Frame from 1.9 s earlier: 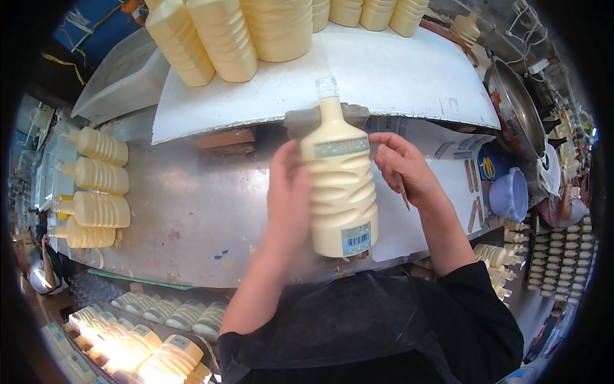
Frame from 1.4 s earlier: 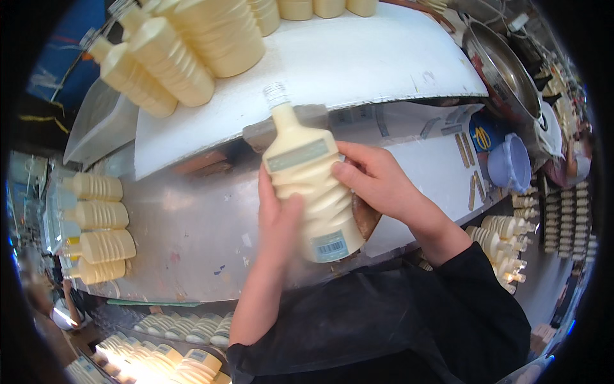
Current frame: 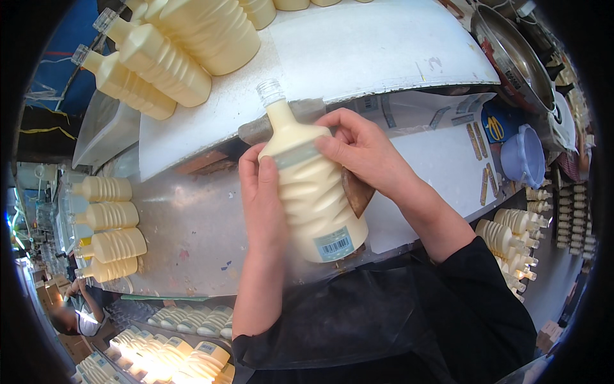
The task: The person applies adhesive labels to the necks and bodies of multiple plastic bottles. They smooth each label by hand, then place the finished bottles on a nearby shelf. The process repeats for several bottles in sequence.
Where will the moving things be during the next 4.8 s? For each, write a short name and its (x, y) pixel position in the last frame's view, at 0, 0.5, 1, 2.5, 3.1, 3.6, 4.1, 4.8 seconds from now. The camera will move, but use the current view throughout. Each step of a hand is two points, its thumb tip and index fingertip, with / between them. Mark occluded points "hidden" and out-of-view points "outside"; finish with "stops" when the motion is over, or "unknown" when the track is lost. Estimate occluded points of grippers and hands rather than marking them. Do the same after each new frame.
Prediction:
flat brown scraper: (357, 192) (357, 190) (388, 190) (417, 202) (364, 183) (312, 126) (338, 119) (285, 193)
left hand: (264, 155)/(270, 146) (258, 157)/(269, 145) (244, 171)/(256, 156) (252, 183)/(258, 163) (266, 157)/(266, 148) (246, 155)/(269, 141) (269, 161)/(267, 145) (254, 165)/(271, 148)
right hand: (317, 140)/(318, 133) (317, 138)/(317, 132) (358, 149)/(353, 144) (374, 187)/(374, 192) (319, 138)/(324, 128) (316, 118)/(314, 90) (346, 113)/(346, 88) (309, 210)/(289, 200)

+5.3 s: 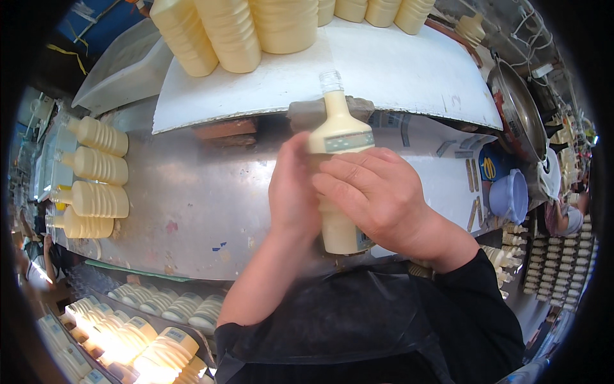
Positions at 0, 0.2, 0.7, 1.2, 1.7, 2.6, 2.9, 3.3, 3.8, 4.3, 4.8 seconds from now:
flat brown scraper: (321, 165) (325, 167) (364, 125) (375, 112) (376, 108) (391, 136) (374, 193) (375, 188) (372, 186) (377, 187) (369, 135)
left hand: (282, 143)/(310, 133) (283, 142)/(312, 132) (283, 139)/(313, 131) (305, 138)/(316, 132) (304, 140)/(309, 132) (300, 144)/(287, 124) (338, 145)/(305, 125) (326, 136)/(307, 125) (329, 138)/(309, 126) (312, 133)/(310, 124) (328, 186)/(307, 135)
right hand: (341, 198)/(329, 183) (354, 186)/(342, 167) (374, 123)/(376, 104) (379, 114)/(385, 89) (379, 112)/(388, 88) (394, 114)/(384, 109) (348, 147)/(356, 136) (351, 138)/(355, 134) (350, 130)/(354, 131) (352, 134)/(352, 133) (377, 132)/(379, 114)

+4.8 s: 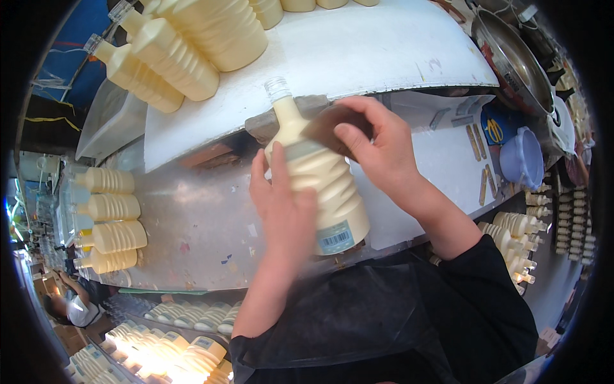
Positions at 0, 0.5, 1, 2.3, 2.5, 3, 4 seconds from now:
flat brown scraper: (334, 130) (327, 173) hidden (381, 166) (394, 200) (438, 175) (414, 177)
left hand: (304, 191)/(272, 146) (311, 190)/(278, 153) (314, 188)/(291, 166) (336, 233)/(294, 195) (334, 236)/(296, 197) (327, 234)/(285, 197) (326, 231)/(293, 197)
right hand: (341, 125)/(340, 105) (337, 179)/(334, 172) (277, 205)/(276, 201) (367, 130)/(352, 142) (373, 148)/(363, 167) (444, 141)/(450, 129) (413, 141)/(409, 129)

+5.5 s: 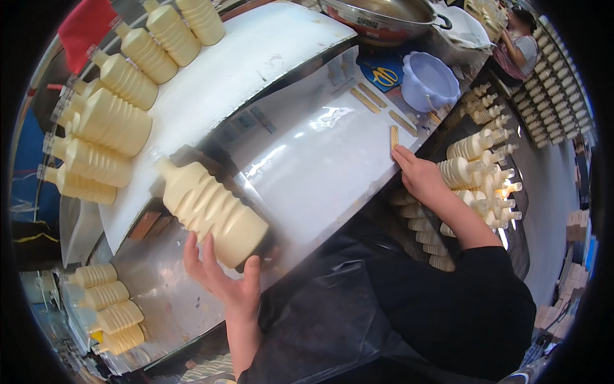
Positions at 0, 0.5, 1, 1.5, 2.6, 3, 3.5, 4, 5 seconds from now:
cream ribbed bottle: (211, 211) (199, 211) (199, 211) (199, 211) (199, 211) (199, 206) stops
flat brown scraper: hidden (354, 235) (300, 240) (247, 194) (246, 190) (244, 197) (243, 200) (245, 194) (244, 201)
gold label strip: (394, 140) (298, 192) (212, 225) (180, 187) (185, 190) stops
left hand: (257, 254)/(208, 235) (295, 210)/(277, 196) (214, 226)/(204, 223) (178, 203)/(179, 208) (177, 209)/(172, 209) (180, 193)/(173, 192) (180, 192)/(174, 191) (183, 193)/(176, 190) (179, 196)/(177, 190)
right hand: (406, 171)/(397, 155) (320, 193)/(299, 186) (239, 222)/(220, 199) (202, 172)/(212, 174) (203, 165)/(208, 162) (198, 172)/(203, 167) (199, 177)/(204, 167) (198, 167)/(200, 164) (199, 173)/(202, 169)

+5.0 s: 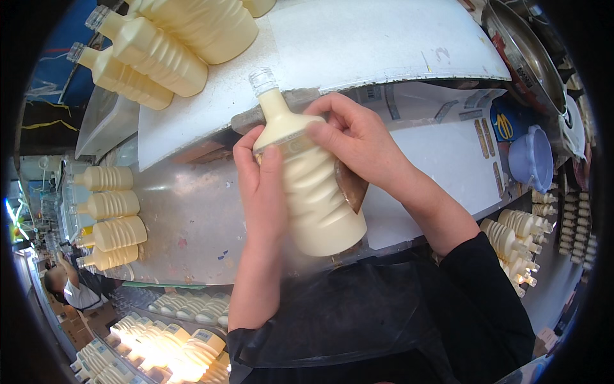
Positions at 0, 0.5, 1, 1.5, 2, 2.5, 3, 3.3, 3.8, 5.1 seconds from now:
cream ribbed bottle: (309, 179) (308, 179) (309, 179) (309, 180) (308, 180) (308, 179) (300, 184) (296, 185) (297, 183) (292, 182)
flat brown scraper: (351, 187) (351, 186) (356, 177) (354, 185) (360, 177) (343, 118) (358, 182) (342, 185) (343, 187) (349, 186)
left hand: (269, 144)/(263, 130) (263, 147)/(264, 129) (265, 141)/(266, 129) (266, 141)/(265, 130) (248, 142)/(265, 129) (243, 147)/(267, 129) (220, 157)/(271, 130) (249, 143)/(266, 133) (261, 141)/(270, 135) (256, 144)/(264, 130)
right hand: (310, 128)/(312, 122) (311, 127)/(312, 122) (316, 118)/(310, 115) (313, 127)/(309, 121) (322, 114)/(308, 114) (351, 104)/(338, 86) (321, 121)/(320, 115) (297, 136)/(317, 117) (298, 138)/(316, 117) (303, 138)/(321, 120)

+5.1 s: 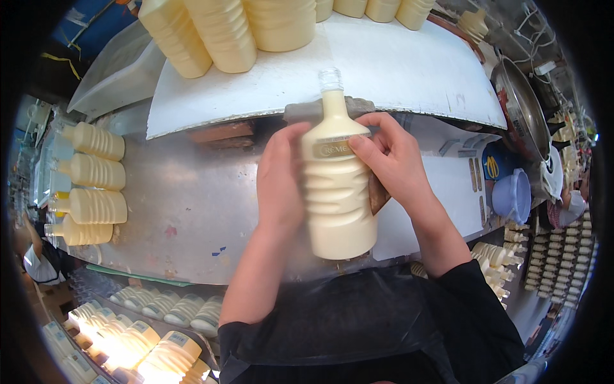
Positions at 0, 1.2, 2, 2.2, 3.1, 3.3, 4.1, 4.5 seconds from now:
flat brown scraper: (378, 194) (379, 193) (362, 193) (364, 197) (368, 194) (371, 194) (373, 191) (368, 191)
left hand: (298, 137)/(303, 127) (317, 140)/(316, 129) (311, 135)/(310, 129) (318, 146)/(313, 129) (307, 136)/(306, 126) (312, 143)/(306, 125) (293, 139)/(301, 125) (314, 142)/(307, 129)
right hand: (348, 142)/(359, 131) (351, 143)/(360, 131) (335, 146)/(358, 123) (333, 150)/(360, 121) (337, 143)/(361, 125) (335, 144)/(362, 125) (343, 133)/(364, 125) (343, 133)/(361, 124)

